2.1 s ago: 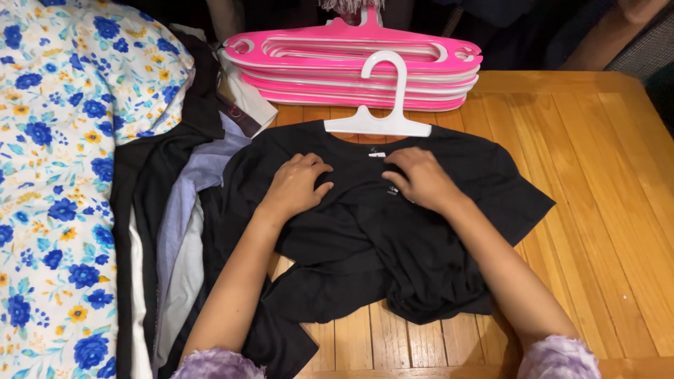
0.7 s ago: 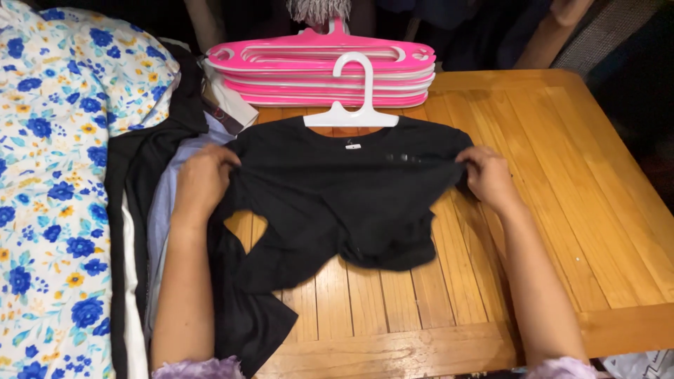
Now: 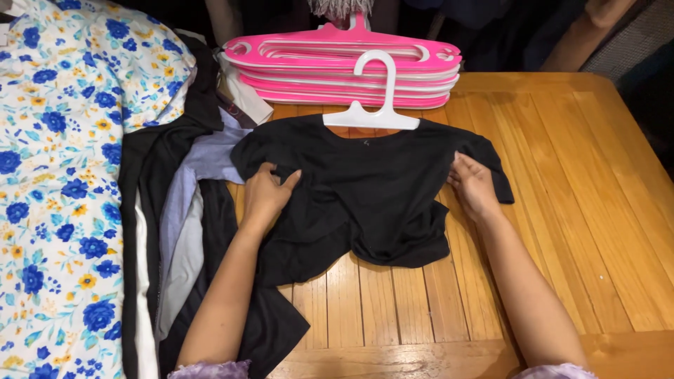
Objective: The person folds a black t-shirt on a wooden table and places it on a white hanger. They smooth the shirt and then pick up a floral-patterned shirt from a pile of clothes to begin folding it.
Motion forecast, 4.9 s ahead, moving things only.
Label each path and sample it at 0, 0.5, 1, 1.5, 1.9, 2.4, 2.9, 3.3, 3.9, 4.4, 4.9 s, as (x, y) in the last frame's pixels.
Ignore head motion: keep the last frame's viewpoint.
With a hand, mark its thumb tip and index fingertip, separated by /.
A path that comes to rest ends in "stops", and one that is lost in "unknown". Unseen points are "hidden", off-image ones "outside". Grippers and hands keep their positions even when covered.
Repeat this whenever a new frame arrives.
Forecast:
black t-shirt: (358, 193) (359, 181) (355, 194) (358, 187) (361, 184) (368, 195) (372, 186) (372, 188) (377, 179) (382, 165) (368, 189)
white plastic hanger: (377, 116) (377, 116) (373, 133) (377, 126) (378, 106) stops
left hand: (298, 173)/(276, 169) (230, 143)/(224, 141) (247, 164)/(228, 165) (207, 132)/(207, 150) (229, 137)/(192, 106) (241, 148)/(239, 152) (243, 150)/(223, 128) (255, 153)/(236, 167) (225, 138)/(205, 121) (226, 134)/(233, 139) (242, 151)/(241, 149)
right hand: (452, 154)/(444, 152) (498, 145)/(495, 147) (469, 152)/(480, 144) (510, 136)/(505, 143) (523, 133)/(531, 123) (501, 144)/(502, 147) (508, 139)/(513, 124) (494, 157)/(496, 165) (522, 135)/(527, 130) (554, 128)/(549, 129) (497, 149)/(501, 135)

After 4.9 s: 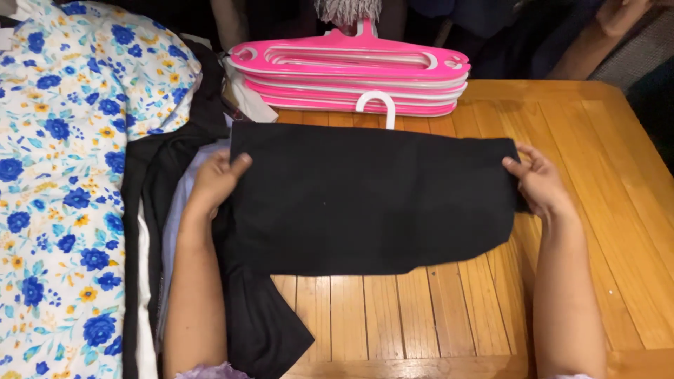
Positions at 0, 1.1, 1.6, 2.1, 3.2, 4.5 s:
black t-shirt: (374, 198) (370, 193) (378, 188) (382, 268) (378, 248) (384, 228)
white plastic hanger: (388, 119) (388, 119) (387, 145) (390, 173) (382, 165) (387, 127)
left hand: (248, 157)/(246, 155) (248, 165)/(250, 173) (241, 160)/(243, 154) (242, 251)/(258, 216) (306, 177)/(298, 157) (309, 152)/(294, 146)
right hand: (506, 159)/(509, 146) (506, 162)/(509, 169) (535, 153)/(534, 158) (552, 258)/(549, 238) (438, 185)/(440, 166) (400, 253)/(397, 250)

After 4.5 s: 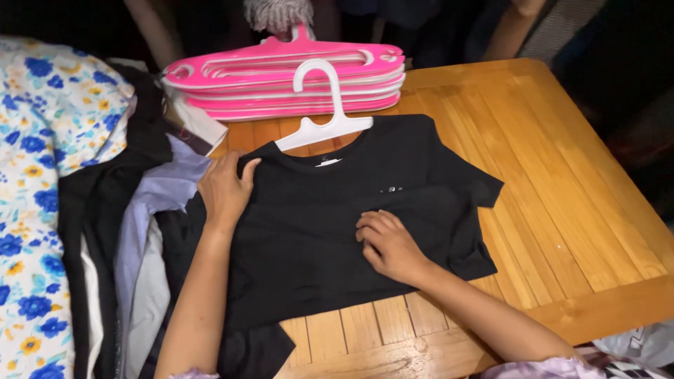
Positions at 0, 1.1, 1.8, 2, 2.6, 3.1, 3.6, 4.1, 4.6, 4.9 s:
black t-shirt: (345, 223) (442, 208) (500, 162) (495, 146) (498, 121) (500, 117) (507, 112) (508, 111) (518, 118) (529, 151)
white plastic hanger: (330, 125) (421, 113) (478, 87) (476, 74) (492, 61) (498, 56) (497, 64) stops
left hand: (259, 161)/(244, 156) (357, 150)/(348, 147) (427, 114)/(417, 113) (427, 101)/(416, 100) (484, 121)/(477, 107) (480, 119)/(475, 100) (476, 147)/(479, 128) (459, 126)/(464, 123) (528, 196)/(539, 167) (540, 251)/(547, 244)
right hand: (364, 245)/(361, 242) (474, 236)/(470, 231) (533, 191)/(531, 181) (535, 167)/(534, 158) (542, 144)/(536, 129) (541, 136)/(535, 124) (568, 130)/(562, 110) (565, 129)/(566, 124) (595, 139)/(599, 150) (654, 185)/(653, 199)

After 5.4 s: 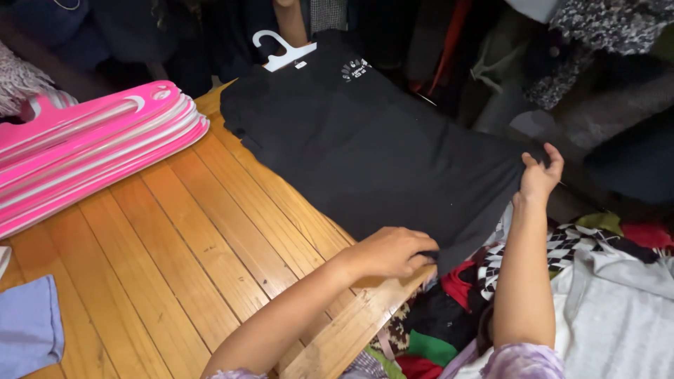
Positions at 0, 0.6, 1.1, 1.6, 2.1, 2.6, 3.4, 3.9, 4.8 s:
black t-shirt: (377, 153) (380, 155) (380, 155) (366, 144) (369, 148) (366, 147) (362, 141) (382, 152) (376, 157)
left hand: (423, 257)/(437, 253) (349, 195)/(343, 177) (277, 152)/(255, 138) (248, 152)/(247, 145) (247, 158)/(240, 151) (224, 153)/(206, 160) (182, 129)/(178, 126) (246, 109)/(252, 102) (279, 137)/(257, 118)
right hand: (524, 154)/(546, 144) (430, 166)/(441, 155) (299, 139)/(302, 124) (269, 89)/(282, 78) (264, 120)/(261, 114) (249, 147)/(249, 141) (252, 172)/(240, 156) (299, 117)/(309, 108) (295, 119)/(302, 107)

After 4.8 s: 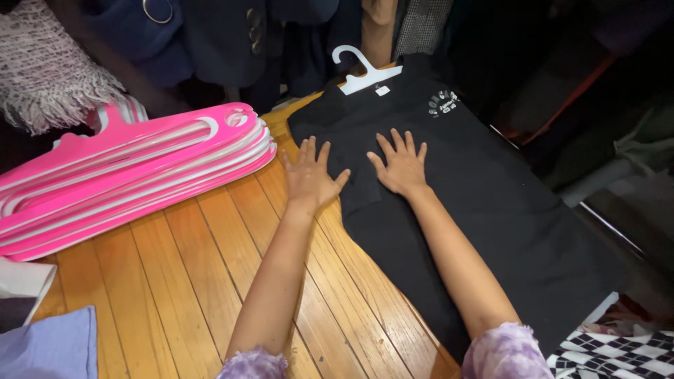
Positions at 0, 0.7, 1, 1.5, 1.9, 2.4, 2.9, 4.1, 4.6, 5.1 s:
black t-shirt: (448, 200) (448, 200) (448, 200) (448, 200) (448, 200) (448, 200) (448, 200) (455, 206) (460, 216) (463, 225)
left hand: (350, 173)/(328, 145) (335, 171)/(323, 145) (365, 194)/(349, 161) (362, 195)/(345, 166) (451, 265)/(441, 225) (448, 278)/(441, 236) (419, 250)/(405, 217) (353, 207)/(341, 202) (345, 228)/(343, 219) (359, 237)/(357, 212)
right hand: (370, 153)/(378, 138) (352, 122)/(366, 106) (358, 123)/(369, 112) (470, 172)/(489, 164) (480, 241)/(515, 225) (518, 247)/(562, 241) (494, 232)/(529, 220) (404, 299)/(407, 283) (470, 361)/(470, 350) (509, 264)/(543, 252)

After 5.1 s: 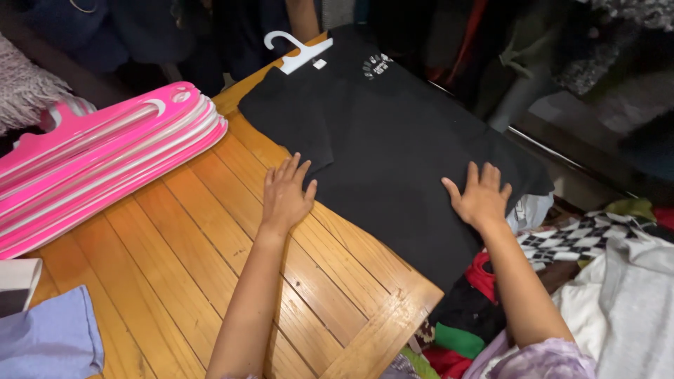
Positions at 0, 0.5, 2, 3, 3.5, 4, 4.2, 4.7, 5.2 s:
left hand: (315, 183)/(310, 163) (316, 187)/(311, 162) (313, 188)/(304, 166) (308, 189)/(300, 167) (271, 207)/(251, 178) (182, 268)/(162, 237) (149, 281)/(125, 248) outside outside
right hand: (445, 178)/(472, 165) (329, 131)/(333, 114) (280, 128)/(291, 105) (372, 127)/(386, 111) (363, 134)/(365, 121) (254, 198)/(251, 173) (218, 219)/(211, 200) (17, 333)/outside outside

